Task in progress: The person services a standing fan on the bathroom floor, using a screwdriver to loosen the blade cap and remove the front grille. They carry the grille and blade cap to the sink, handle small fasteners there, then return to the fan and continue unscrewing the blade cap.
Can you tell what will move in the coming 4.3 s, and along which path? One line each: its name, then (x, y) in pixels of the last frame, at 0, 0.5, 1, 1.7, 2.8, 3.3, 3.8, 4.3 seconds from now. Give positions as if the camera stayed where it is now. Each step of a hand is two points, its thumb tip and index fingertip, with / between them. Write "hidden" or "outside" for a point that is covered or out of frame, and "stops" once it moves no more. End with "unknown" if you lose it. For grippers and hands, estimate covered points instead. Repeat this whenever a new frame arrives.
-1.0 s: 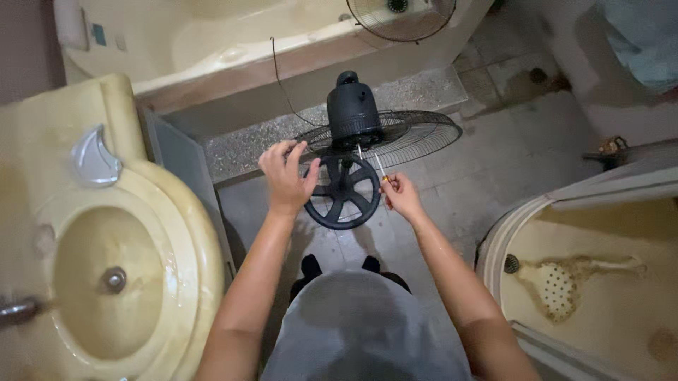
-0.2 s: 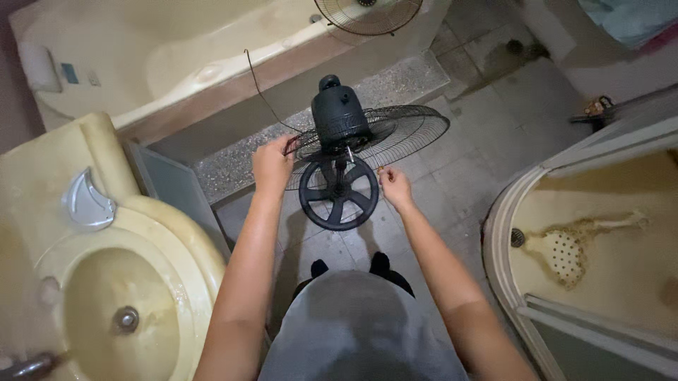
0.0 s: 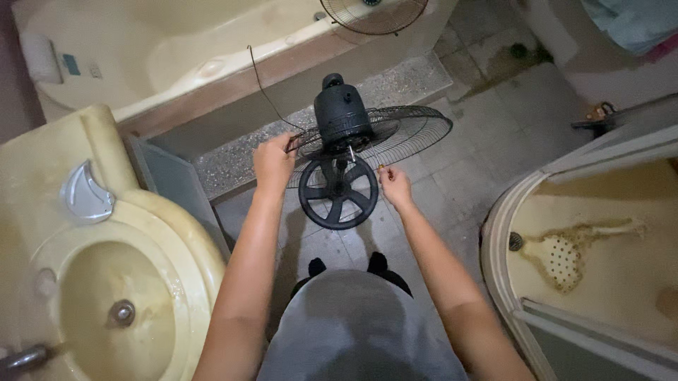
screwdriver with amber handle: (380, 167) (379, 165) (380, 165) (377, 167) (373, 155) (376, 157) (375, 166) (373, 162)
right hand: (380, 166)/(378, 174) (379, 166)/(376, 172) (380, 165)/(377, 170) (375, 161)/(371, 168) (371, 153)/(375, 159) (374, 159)/(379, 160) (372, 161)/(362, 171) (368, 164)/(370, 169)

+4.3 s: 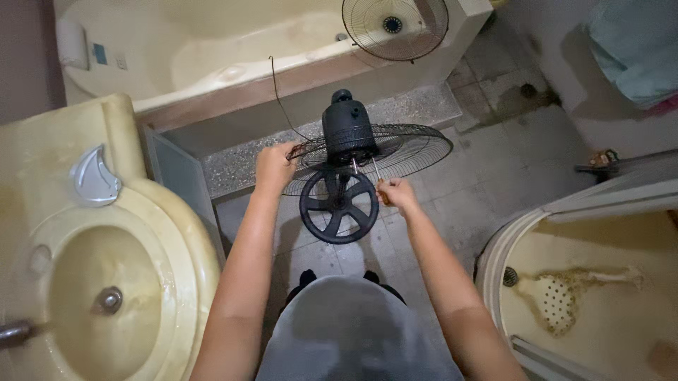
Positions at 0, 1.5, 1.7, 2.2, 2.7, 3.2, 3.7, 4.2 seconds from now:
left hand: (295, 156)/(299, 144) (296, 153)/(300, 144) (297, 154)/(300, 145) (299, 154)/(302, 142) (311, 154)/(301, 131) (367, 199)/(364, 195) (360, 152)/(374, 152) (372, 152)/(383, 150)
right hand: (374, 182)/(376, 187) (375, 180)/(372, 184) (376, 181)/(374, 184) (373, 178)/(385, 180) (383, 172)/(372, 183) (385, 172)/(374, 180) (383, 172)/(376, 181) (379, 177)/(382, 181)

